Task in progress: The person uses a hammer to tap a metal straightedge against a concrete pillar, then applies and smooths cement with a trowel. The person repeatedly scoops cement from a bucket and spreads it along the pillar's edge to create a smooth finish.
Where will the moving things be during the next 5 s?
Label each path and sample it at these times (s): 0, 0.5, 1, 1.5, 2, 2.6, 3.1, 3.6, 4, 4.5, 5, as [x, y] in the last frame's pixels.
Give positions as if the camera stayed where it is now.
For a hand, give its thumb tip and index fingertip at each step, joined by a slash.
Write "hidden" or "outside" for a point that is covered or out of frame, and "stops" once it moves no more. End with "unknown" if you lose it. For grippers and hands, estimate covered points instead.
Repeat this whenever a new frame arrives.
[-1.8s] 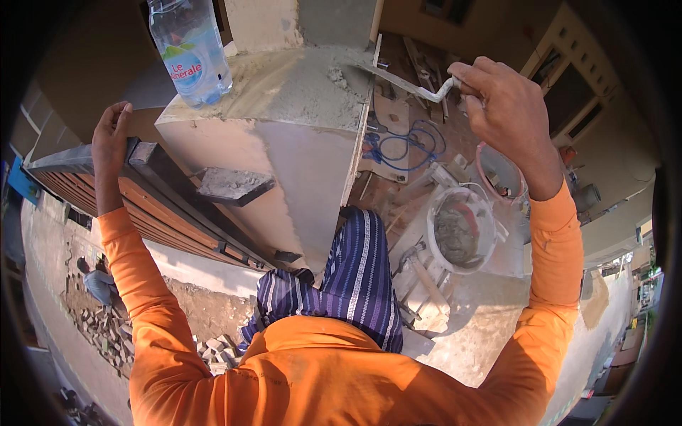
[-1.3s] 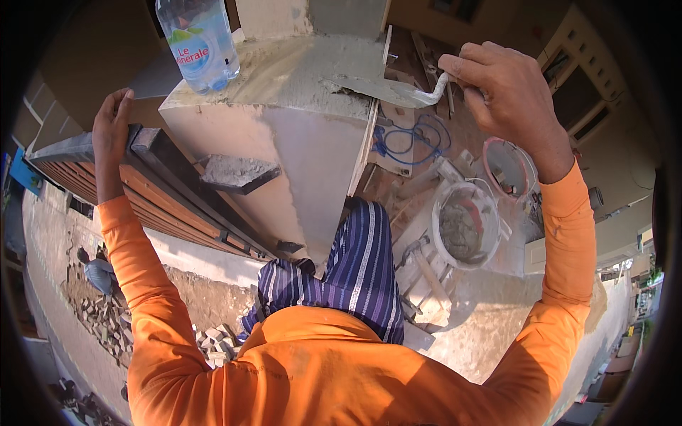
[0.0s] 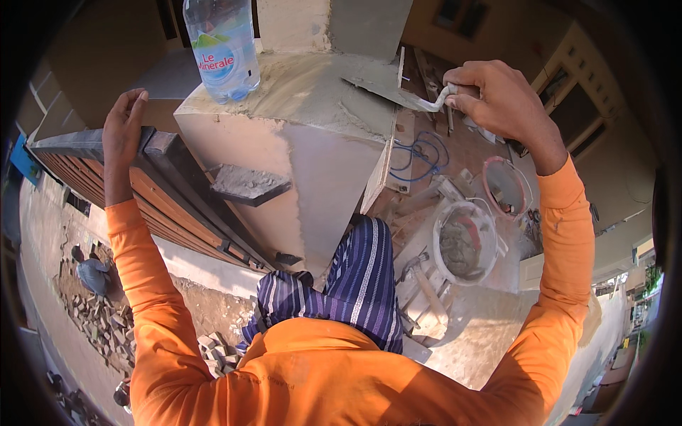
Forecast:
metal trowel with wooden handle: [413, 101] [421, 122] [440, 109] [415, 100] [396, 101] [413, 133] [470, 133] [443, 92] [403, 112] [384, 101] [381, 104]
right hand: [457, 97]/[450, 82] [478, 121]/[465, 99] [494, 113]/[482, 93] [474, 102]/[464, 85] [454, 95]/[442, 81] [467, 142]/[457, 115] [514, 142]/[507, 117] [489, 102]/[480, 83] [455, 111]/[446, 91] [448, 93]/[435, 76] [447, 90]/[430, 73]

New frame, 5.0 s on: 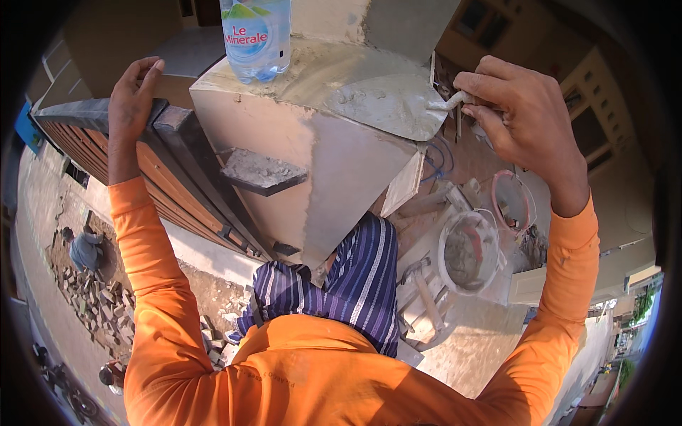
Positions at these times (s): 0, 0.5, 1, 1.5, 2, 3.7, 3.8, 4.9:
metal trowel with wooden handle: [416, 106] [445, 128] [489, 130] [470, 108] [444, 91] [466, 275] [466, 275] [461, 117]
left hand: [160, 63]/[155, 61] [159, 63]/[154, 61] [156, 66]/[153, 64] [154, 68]/[152, 65] [157, 66]/[154, 65] [131, 68]/[129, 63] [132, 68]/[130, 63] [149, 72]/[150, 72]
right hand: [483, 104]/[470, 84] [501, 137]/[491, 111] [530, 150]/[527, 126] [511, 123]/[503, 107] [485, 95]/[482, 89] [487, 270]/[486, 260] [489, 271]/[488, 261] [465, 142]/[464, 129]

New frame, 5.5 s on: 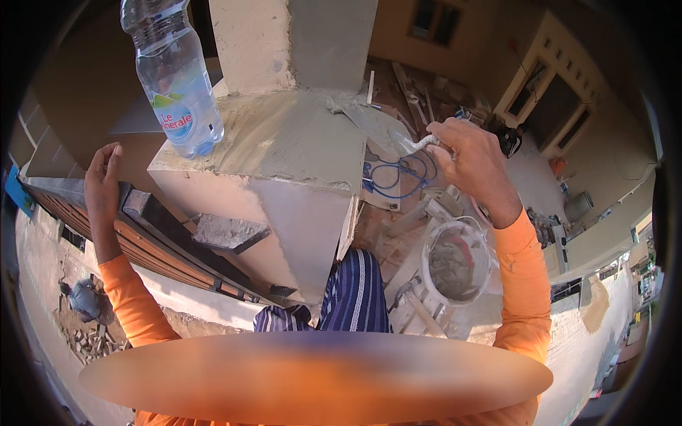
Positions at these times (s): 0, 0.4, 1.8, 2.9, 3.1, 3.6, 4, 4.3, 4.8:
metal trowel with wooden handle: [394, 138] [421, 133] [357, 98] [375, 117] [375, 107] [391, 105] [363, 126] [350, 151] [348, 108]
right hand: [439, 150]/[436, 136] [472, 141]/[467, 132] [405, 83]/[396, 80] [426, 114]/[422, 101] [420, 105]/[421, 96] [438, 106]/[433, 93] [426, 124]/[425, 114] [420, 134]/[409, 115] [409, 88]/[396, 80]

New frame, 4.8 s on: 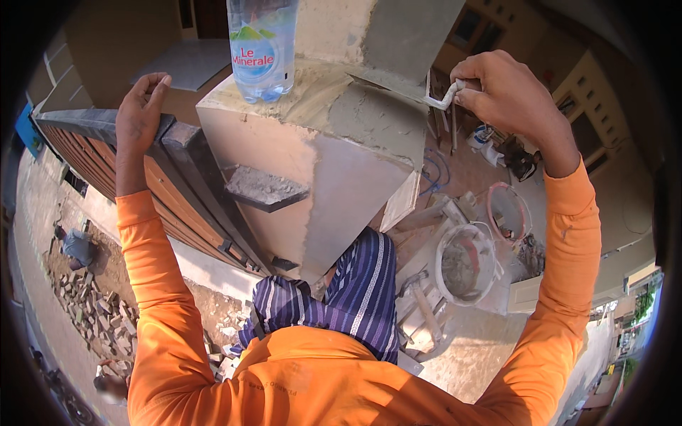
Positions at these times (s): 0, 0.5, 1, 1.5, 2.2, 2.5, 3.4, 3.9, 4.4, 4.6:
metal trowel with wooden handle: [416, 95] [405, 118] [470, 116] [437, 99] [428, 154] [444, 176] [457, 140] [446, 139] [441, 137] [451, 115]
right hand: [474, 93]/[462, 82] [461, 110]/[453, 96] [503, 132]/[498, 123] [485, 109]/[478, 102] [472, 168]/[472, 149] [487, 198]/[485, 170] [507, 154]/[497, 132] [506, 153]/[494, 133] [502, 148]/[492, 126] [502, 132]/[491, 111]

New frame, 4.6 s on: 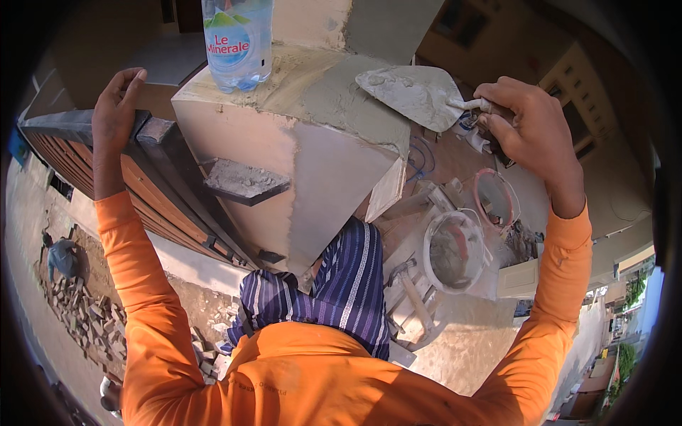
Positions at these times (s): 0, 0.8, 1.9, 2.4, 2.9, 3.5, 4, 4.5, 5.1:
metal trowel with wooden handle: [437, 100] [423, 89] [479, 167] [434, 128] [400, 123] [381, 105] [398, 76] [414, 81] [428, 96]
right hand: [491, 118]/[480, 96] [482, 107]/[469, 85] [517, 177]/[508, 158] [488, 137]/[478, 117] [476, 126]/[457, 108] [459, 101]/[447, 91] [446, 74]/[450, 75] [460, 88]/[471, 94] [464, 108]/[466, 104]

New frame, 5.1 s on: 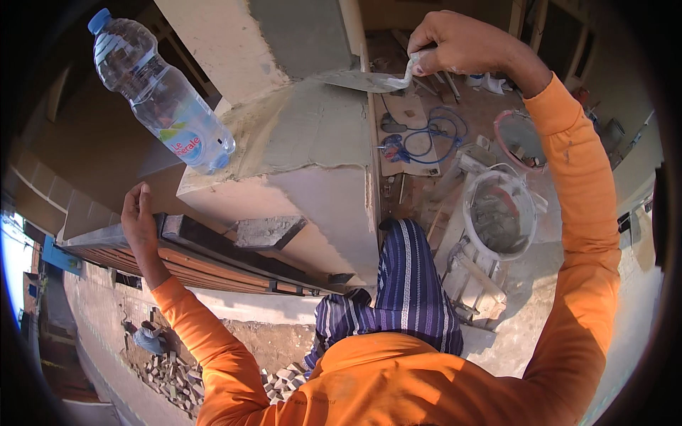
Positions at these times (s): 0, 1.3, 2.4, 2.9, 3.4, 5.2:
metal trowel with wooden handle: [379, 82] [473, 166] [397, 70] [385, 69] [382, 73] [512, 238]
left hand: [143, 187]/[143, 186] [143, 186]/[144, 184] [143, 188]/[144, 186] [144, 186]/[145, 184] [143, 185]/[145, 182] [120, 196]/[119, 189]
right hand: [418, 74]/[421, 67] [510, 132]/[499, 112] [425, 86]/[424, 94] [414, 79]/[419, 90] [407, 81]/[413, 92] [533, 213]/[527, 205]

